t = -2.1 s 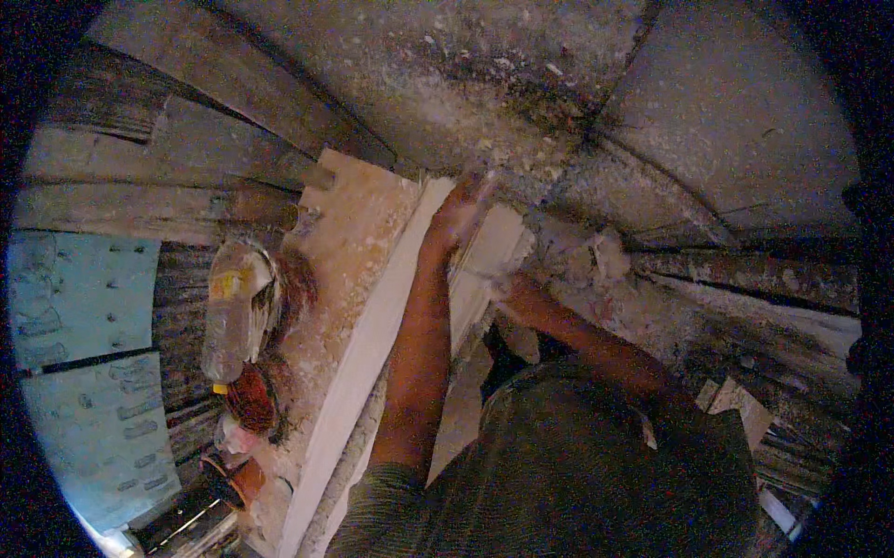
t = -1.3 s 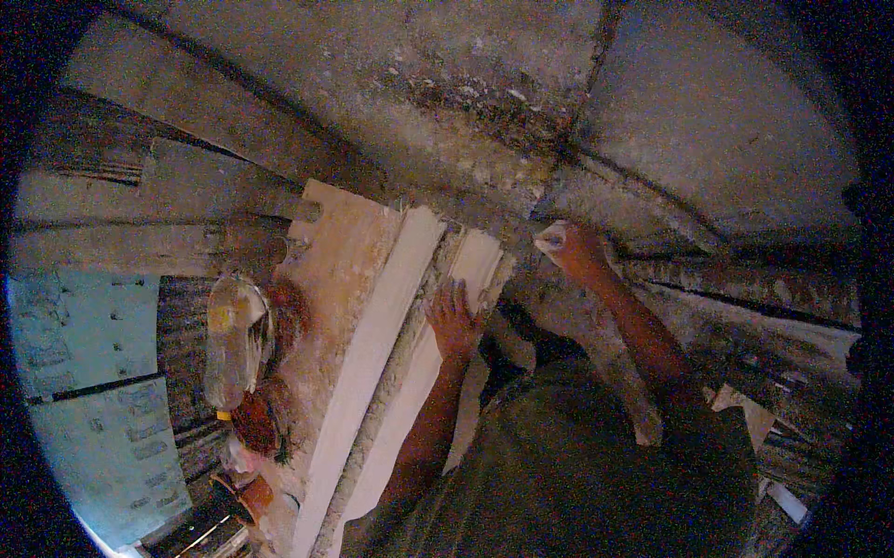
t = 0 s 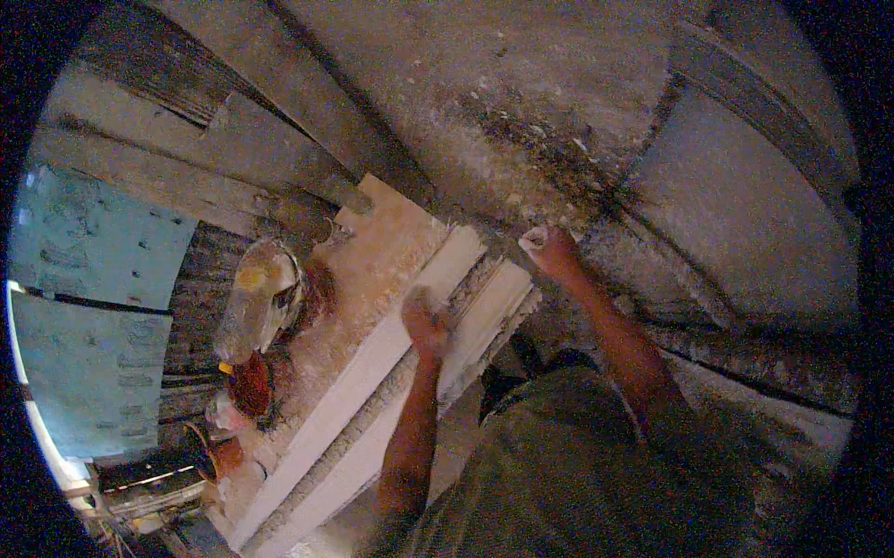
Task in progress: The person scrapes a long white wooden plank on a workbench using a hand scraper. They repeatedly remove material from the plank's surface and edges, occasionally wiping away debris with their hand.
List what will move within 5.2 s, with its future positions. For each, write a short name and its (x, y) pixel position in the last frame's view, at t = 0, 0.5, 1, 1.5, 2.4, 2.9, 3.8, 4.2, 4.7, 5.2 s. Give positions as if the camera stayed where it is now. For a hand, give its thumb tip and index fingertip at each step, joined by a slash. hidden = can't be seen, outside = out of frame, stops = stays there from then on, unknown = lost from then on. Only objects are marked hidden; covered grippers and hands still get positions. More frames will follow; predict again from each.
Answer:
small metal hand scraper: (534, 243) (504, 245) (493, 229) (519, 220) hidden hidden hidden (459, 218) (427, 253) (412, 296)
left hand: (445, 306)/(424, 291) (425, 300)/(405, 285) (428, 299)/(407, 284) (430, 299)/(409, 284) (486, 252)/(479, 232) (507, 256)/(501, 234) (464, 225)/(460, 212) (470, 216)/(466, 203) (426, 269)/(435, 267) (403, 310)/(405, 302)
right hand: (518, 249)/(526, 246) (500, 249)/(504, 243) (495, 222)/(505, 217) (508, 228)/(518, 226) (494, 282)/(504, 277) (563, 298)/(568, 296) (515, 292)/(524, 279) (486, 263)/(491, 258) (434, 286)/(446, 257) (470, 329)/(473, 311)

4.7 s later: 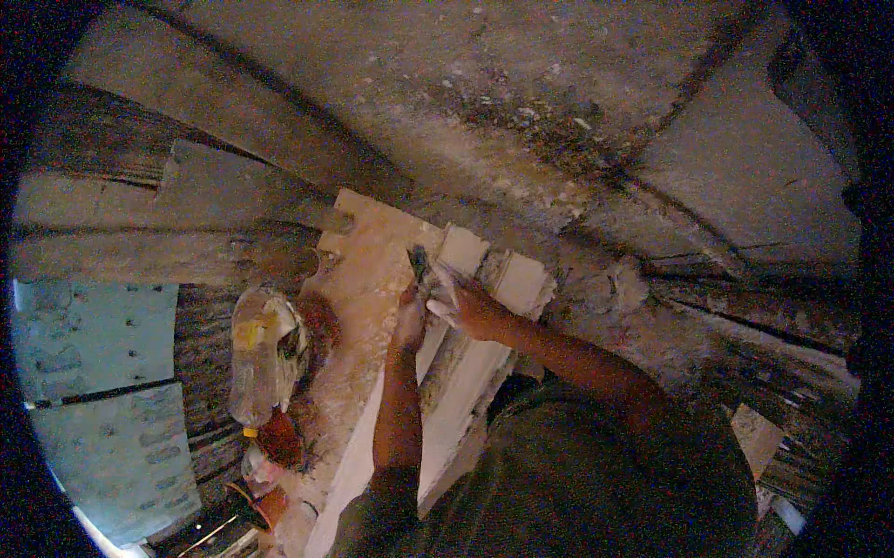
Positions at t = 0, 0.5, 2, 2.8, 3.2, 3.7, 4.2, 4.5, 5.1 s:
small metal hand scraper: (419, 265) (419, 313) (427, 359) (442, 328) (444, 312) (452, 275) (478, 284) (445, 282) (379, 385)
left hand: (425, 282)/(431, 276) (416, 331)/(414, 322) (430, 379)/(428, 375) (447, 343)/(440, 333) (458, 315)/(449, 303) (466, 301)/(457, 285) (463, 364)/(445, 356) (409, 406)/(382, 413) (414, 408)/(391, 415)
right hand: (441, 299)/(442, 264) (491, 327)/(487, 308) (479, 332)/(471, 331) (499, 310)/(480, 309) (504, 305)/(485, 304) (548, 299)/(527, 294) (488, 298)/(484, 278) (486, 275)/(469, 266) (400, 360)/(397, 359)

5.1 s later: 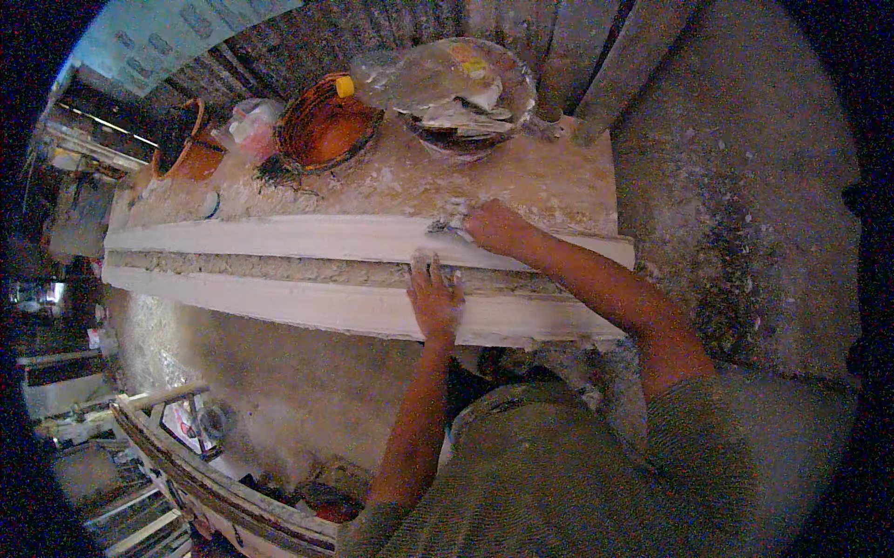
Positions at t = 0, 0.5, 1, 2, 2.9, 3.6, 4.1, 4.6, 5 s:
small metal hand scraper: (447, 226) (503, 233) (455, 232) (279, 224) (224, 231) (246, 220) (240, 236) (228, 230) (250, 225)
left hand: (456, 276)/(432, 255) (467, 282)/(441, 258) (425, 282)/(394, 260) (373, 267)/(341, 254) (391, 271)/(365, 256) (391, 271)/(366, 255) (248, 300)/(246, 294) (229, 248)/(216, 233) (228, 249)/(215, 234)
right hand: (490, 237)/(487, 233) (538, 243)/(529, 232) (473, 245)/(468, 235) (300, 219)/(300, 214) (235, 231)/(239, 229) (263, 225)/(266, 220) (248, 241)/(252, 239) (242, 251)/(246, 242) (260, 232)/(265, 224)

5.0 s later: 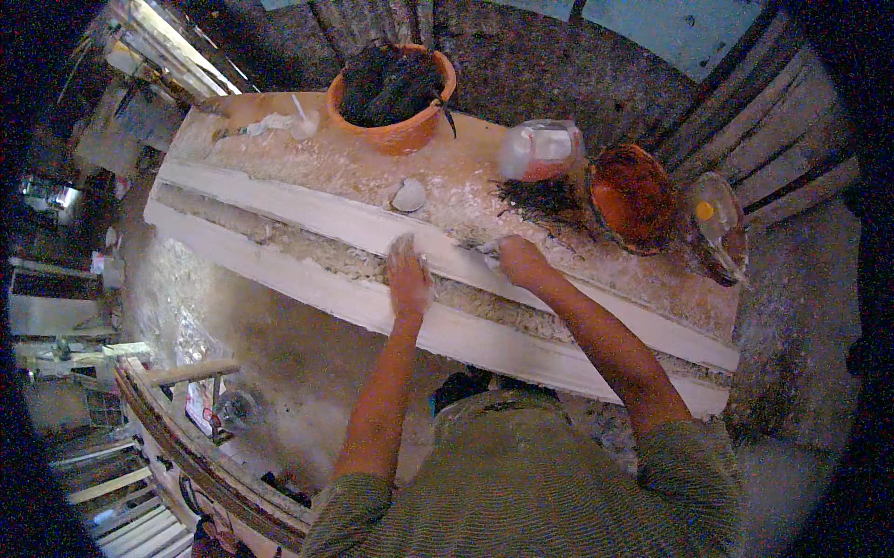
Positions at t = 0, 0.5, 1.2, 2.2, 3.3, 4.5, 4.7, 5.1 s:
small metal hand scraper: (479, 250) (457, 242) (611, 308) (553, 267) (729, 368) (662, 347) (706, 366) (663, 347)
left hand: (425, 262)/(410, 237) (424, 261)/(410, 238) (419, 233)/(411, 222) (534, 323)/(540, 309) (531, 336)/(529, 327) (658, 368)/(656, 351) (656, 360)/(652, 347) (620, 345)/(616, 335)
right hand: (498, 265)/(502, 256) (476, 265)/(481, 257) (612, 330)/(623, 319) (570, 285)/(571, 285) (708, 365)/(714, 359) (680, 363)/(681, 349) (708, 379)/(710, 360) (678, 359)/(677, 356)

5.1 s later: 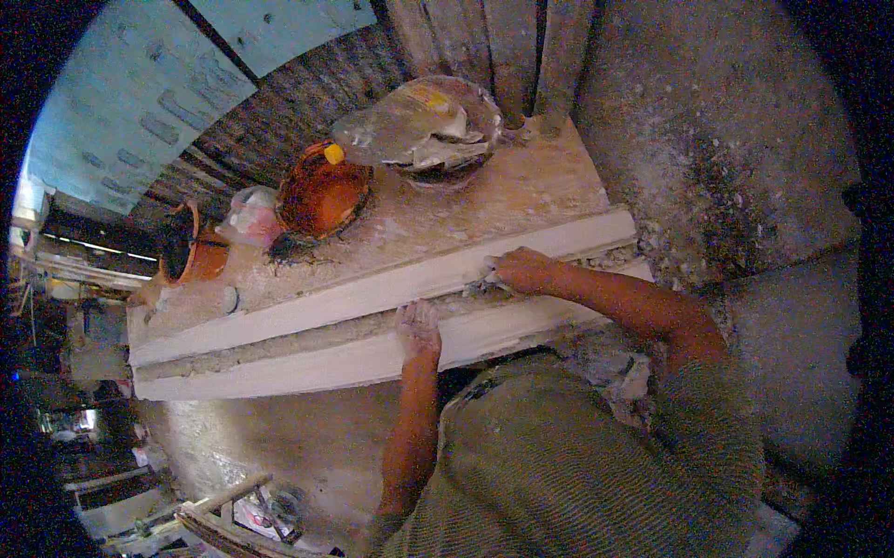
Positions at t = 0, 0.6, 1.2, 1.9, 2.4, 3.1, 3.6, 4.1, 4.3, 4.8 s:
small metal hand scraper: (483, 282) (433, 290) (364, 310) (372, 316) (341, 316) (346, 322) (312, 332) (343, 325) (306, 333) (283, 329)
left hand: (430, 310)/(428, 301) (438, 308)/(442, 296) (403, 323)/(384, 314) (339, 342)/(345, 321) (309, 347)/(319, 332) (278, 354)/(291, 340) (260, 361)/(272, 353) (259, 353)/(257, 350) (263, 355)/(264, 337) (283, 342)/(282, 338)
right hand: (514, 281)/(513, 277) (467, 302)/(472, 291) (388, 317)/(396, 305) (402, 316)/(404, 308) (352, 333)/(360, 316) (367, 320)/(363, 313) (318, 348)/(323, 334) (348, 340)/(355, 321) (311, 350)/(320, 330) (288, 340)/(292, 329)

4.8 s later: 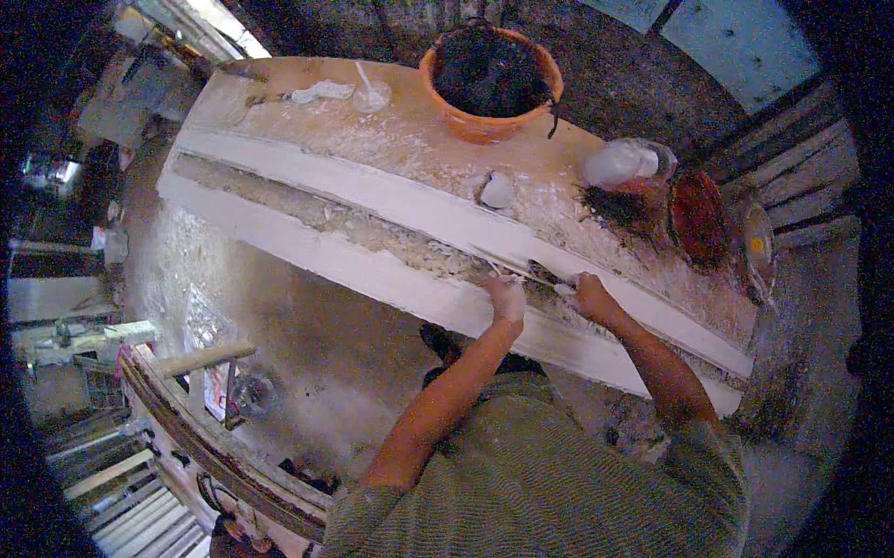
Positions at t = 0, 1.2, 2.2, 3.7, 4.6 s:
small metal hand scraper: (549, 276) (544, 281) (502, 267) (555, 265) (527, 240)
left hand: (512, 277)/(505, 270) (337, 281)/(345, 276) (377, 322)/(371, 303) (295, 249)/(286, 242) (333, 227)/(321, 210)
right hand: (559, 297)/(558, 283) (560, 306)/(559, 291) (519, 288)/(524, 274) (567, 291)/(574, 271) (555, 264)/(556, 257)

